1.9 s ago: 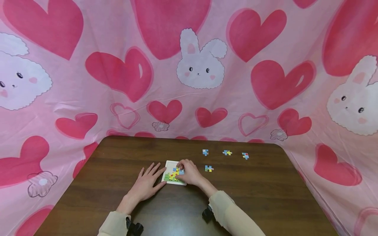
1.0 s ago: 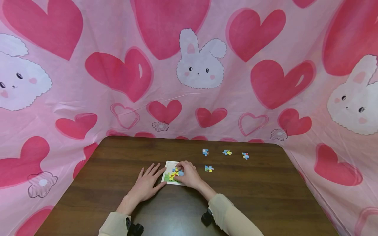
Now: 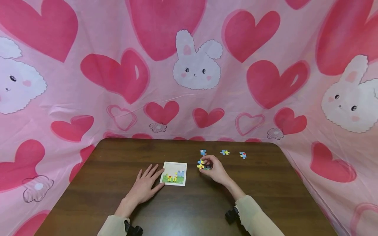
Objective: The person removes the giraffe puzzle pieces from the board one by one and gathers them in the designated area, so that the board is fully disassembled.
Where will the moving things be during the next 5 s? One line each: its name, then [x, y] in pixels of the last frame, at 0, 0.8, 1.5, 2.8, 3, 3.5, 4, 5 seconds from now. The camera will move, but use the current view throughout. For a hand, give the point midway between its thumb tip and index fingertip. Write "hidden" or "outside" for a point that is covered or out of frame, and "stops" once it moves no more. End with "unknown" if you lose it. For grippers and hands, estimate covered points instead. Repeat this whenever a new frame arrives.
yellow and blue puzzle piece: [201, 165] [225, 167] stops
right hand: [200, 167] [225, 169] [226, 169] [181, 179] stops

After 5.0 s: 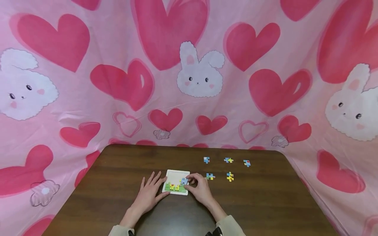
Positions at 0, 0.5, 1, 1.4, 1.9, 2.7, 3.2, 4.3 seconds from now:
light blue puzzle piece with yellow tab: [184, 181] [196, 172] [222, 171] [241, 174] [250, 179] stops
right hand: [184, 185] [198, 175] [224, 173] [245, 175] [254, 181] [228, 179] [190, 185] [171, 191]

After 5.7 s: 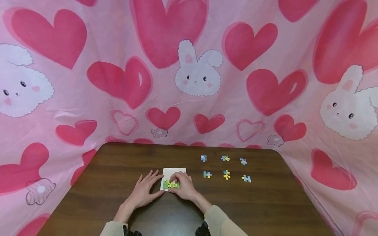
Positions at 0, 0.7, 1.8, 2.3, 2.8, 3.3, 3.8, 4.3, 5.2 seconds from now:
green corner puzzle piece with yellow patch: [166, 184] [165, 183] [167, 184] [172, 176] [197, 180] [207, 190] [207, 193] stops
right hand: [168, 189] [167, 189] [167, 188] [173, 180] [198, 184] [208, 194] [207, 195] [183, 189] [174, 190]

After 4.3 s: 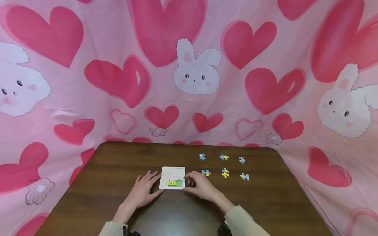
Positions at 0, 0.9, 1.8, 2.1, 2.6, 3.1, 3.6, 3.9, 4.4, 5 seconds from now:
green puzzle piece with yellow giraffe legs: [171, 183] [171, 183] [172, 184] [172, 183] [170, 185] [169, 185] [170, 185] [178, 184] [211, 189] [224, 194]
right hand: [182, 187] [173, 188] [172, 187] [171, 188] [171, 189] [169, 190] [170, 189] [179, 188] [212, 192] [225, 194]

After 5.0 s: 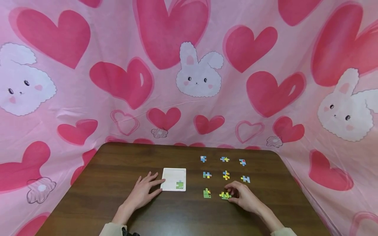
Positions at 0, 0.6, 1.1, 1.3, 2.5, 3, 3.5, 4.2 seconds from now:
right hand: [226, 196] [203, 185] [184, 187] [181, 188] [177, 188] [175, 188] [174, 190] unknown

